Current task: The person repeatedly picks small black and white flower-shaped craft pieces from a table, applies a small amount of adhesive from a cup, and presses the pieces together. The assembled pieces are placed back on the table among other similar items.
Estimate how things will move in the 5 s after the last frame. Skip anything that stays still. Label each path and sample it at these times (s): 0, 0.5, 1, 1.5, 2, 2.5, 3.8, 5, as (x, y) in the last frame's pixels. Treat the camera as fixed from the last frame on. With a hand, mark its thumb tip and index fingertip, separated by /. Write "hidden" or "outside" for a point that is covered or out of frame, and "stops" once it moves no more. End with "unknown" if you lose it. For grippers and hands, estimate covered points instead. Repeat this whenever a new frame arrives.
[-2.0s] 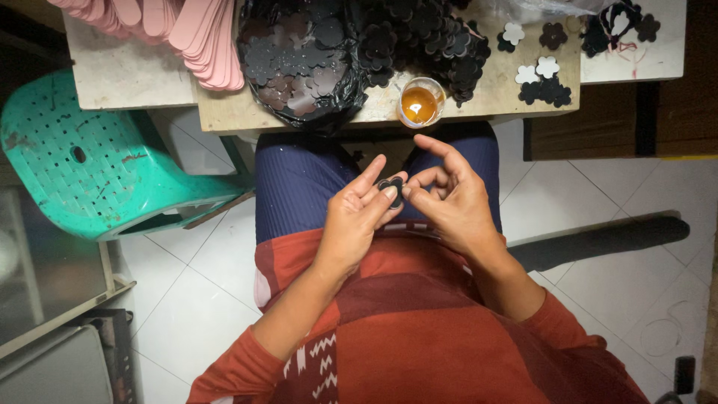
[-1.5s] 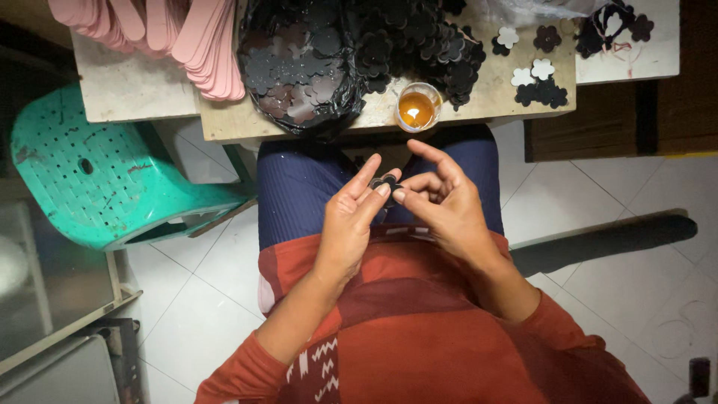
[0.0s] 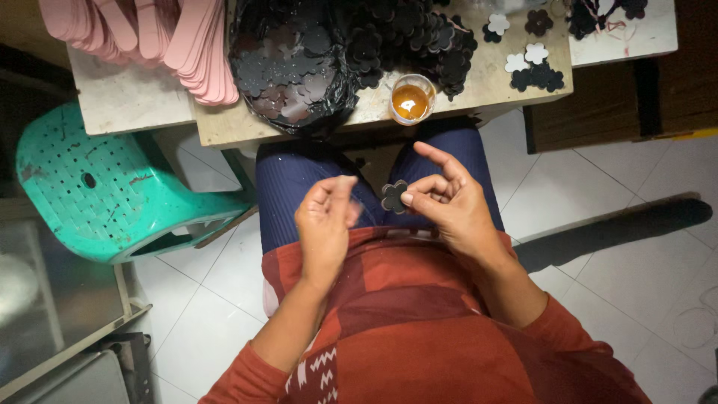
layered black flower piece: (395, 196) (388, 196) (391, 196) (455, 107) (504, 74) (558, 38) stops
small black-and-white flower cutout: (536, 53) (536, 53) (536, 53) (536, 53) (536, 53) (526, 65) hidden (370, 183)
left hand: (355, 191)/(341, 169) (389, 202)/(385, 185) (396, 197)/(395, 184) (385, 181)/(386, 177) (380, 176)/(381, 167) (392, 175)/(394, 163) (372, 190)/(364, 159) (367, 173)/(366, 158)
right hand: (410, 196)/(419, 148) (405, 201)/(414, 153) (417, 192)/(427, 146) (491, 93)/(541, 52) (564, 30)/outside (549, 51)/(639, 3) (381, 238)/(376, 172) (400, 128)/(417, 94)

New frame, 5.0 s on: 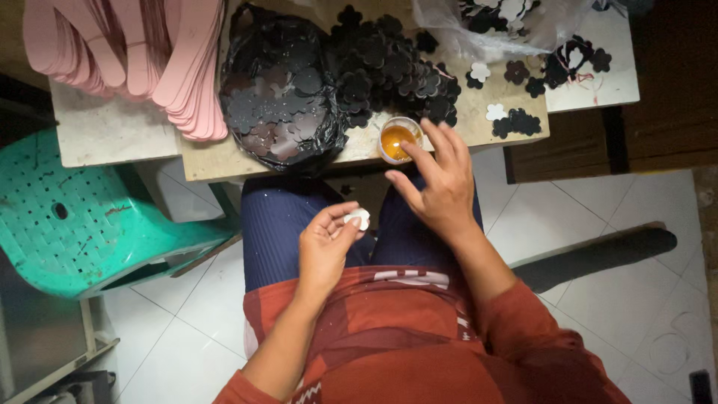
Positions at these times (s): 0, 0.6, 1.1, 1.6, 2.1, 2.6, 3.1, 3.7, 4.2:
small black-and-white flower cutout: (358, 219) (356, 221) (359, 219) (361, 215) (374, 219) (372, 221) (371, 224) (393, 221) (386, 225)
left hand: (357, 215)/(356, 199) (352, 214)/(354, 200) (353, 214)/(355, 199) (354, 214)/(353, 194) (356, 223)/(354, 194) (354, 224)/(349, 196) (351, 225)/(347, 198) (268, 157)/(266, 147) (310, 76)/(307, 47)
right hand: (391, 173)/(407, 142) (373, 159)/(394, 137) (389, 187)/(409, 160) (424, 201)/(415, 191) (386, 233)/(373, 220) (384, 238)/(369, 225) (387, 231)/(386, 200) (402, 231)/(414, 195) (394, 231)/(403, 194)

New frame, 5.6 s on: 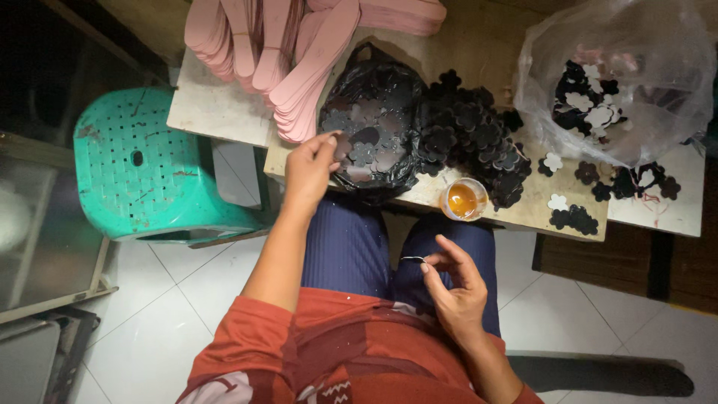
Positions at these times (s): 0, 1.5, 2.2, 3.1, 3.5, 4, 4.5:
small black-and-white flower cutout: (413, 259) (423, 290) (417, 297) (417, 298) (413, 279) (420, 272) (418, 271)
dark brown flower cutout: (340, 144) (411, 289) (414, 295) (416, 298) (412, 278) (420, 270) (417, 271)
left hand: (337, 128)/(347, 123) (400, 262)/(405, 249) (406, 266)/(402, 252) (415, 287)/(399, 251) (408, 277)/(395, 237) (417, 282)/(396, 230) (412, 276)/(390, 227)
right hand: (422, 264)/(440, 232) (440, 291)/(459, 241) (435, 298)/(455, 237) (431, 296)/(454, 236) (515, 263)/(614, 261) (434, 274)/(462, 232) (454, 264)/(474, 231)

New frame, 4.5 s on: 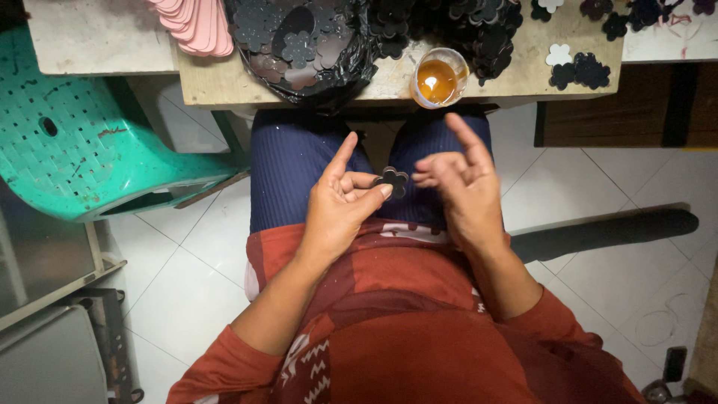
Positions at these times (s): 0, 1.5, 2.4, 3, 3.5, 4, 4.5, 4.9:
small black-and-white flower cutout: (393, 183) (394, 189) (405, 180) (519, 40) hidden hidden hidden hidden
dark brown flower cutout: (392, 183) (394, 188) (404, 182) (519, 41) hidden hidden hidden hidden
small black-and-white flower cutout: (550, 3) (550, 3) (550, 3) (550, 3) (550, 3) (550, 3) (545, 64) (472, 173)
left hand: (384, 191)/(351, 138) (385, 187)/(362, 140) (393, 182)/(377, 140) (395, 172)/(397, 175) (403, 170)/(406, 161) (401, 170)/(403, 160) (400, 171)/(403, 159) (439, 183)/(441, 156)
right hand: (432, 165)/(452, 118) (408, 186)/(422, 135) (413, 191)/(429, 131) (529, 35)/outside (591, 14)/outside (595, 68)/(665, 3) (570, 70)/outside (496, 178)/(573, 179)

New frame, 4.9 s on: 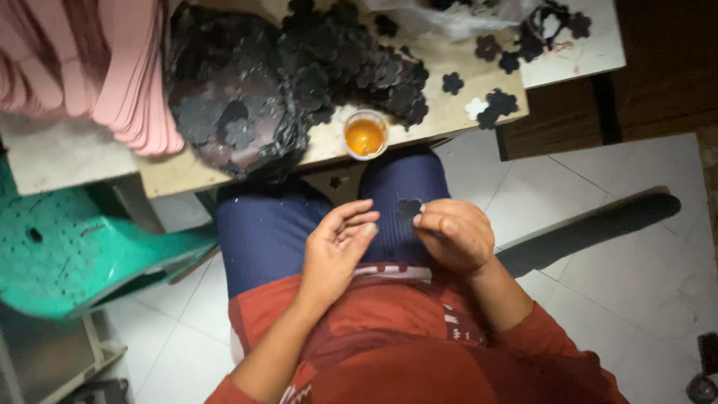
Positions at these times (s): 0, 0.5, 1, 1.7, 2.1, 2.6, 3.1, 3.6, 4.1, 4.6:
small black-and-white flower cutout: (408, 211) (366, 225) (358, 219) (355, 220) (349, 223) (347, 224) (345, 224) (351, 227) (349, 230) (341, 226)
left hand: (369, 229)/(367, 206) (348, 231)/(352, 220) (346, 230)/(348, 216) (338, 228)/(341, 212) (328, 229)/(331, 207) (327, 230)/(323, 204) (320, 230)/(316, 203) (325, 231)/(322, 203) (329, 230)/(329, 204) (244, 144)/(228, 124)
right hand: (412, 218)/(448, 217) (367, 232)/(396, 172) (354, 242)/(373, 191) (380, 227)/(364, 200) (360, 242)/(340, 230) (357, 247)/(333, 229) (379, 236)/(358, 223) (356, 239)/(347, 218) (347, 241)/(338, 234) (342, 234)/(334, 215)

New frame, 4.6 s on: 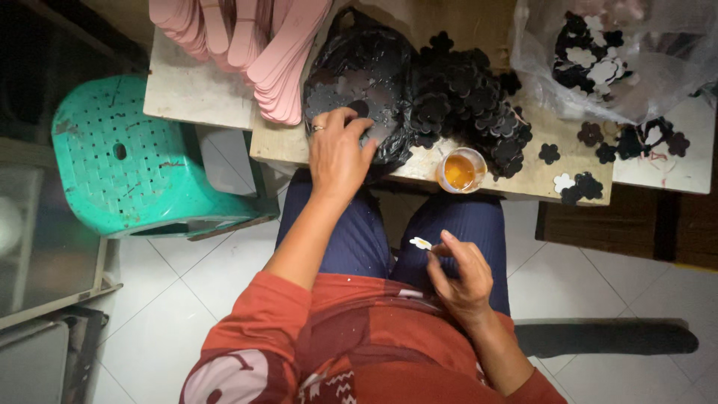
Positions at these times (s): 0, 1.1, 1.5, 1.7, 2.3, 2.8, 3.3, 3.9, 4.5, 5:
small black-and-white flower cutout: (421, 242) (420, 242) (438, 240) (441, 242) (436, 256) (427, 253) stops
dark brown flower cutout: hidden (377, 185) (427, 265) (424, 262) (416, 252) (420, 251) stops
left hand: (375, 141)/(371, 120) (373, 183)/(376, 169) (426, 263)/(427, 258) (438, 270)/(441, 270) (400, 233)/(420, 231) (404, 235)/(424, 229) (407, 237)/(424, 227) (418, 245)/(424, 228) (423, 251)/(421, 225) (422, 251)/(419, 229)
right hand: (432, 250)/(445, 230) (431, 250)/(458, 217) (447, 254)/(487, 228) (450, 254)/(492, 230) (452, 260)/(471, 219) (445, 259)/(464, 222) (442, 256)/(463, 222) (437, 255)/(460, 221) stops

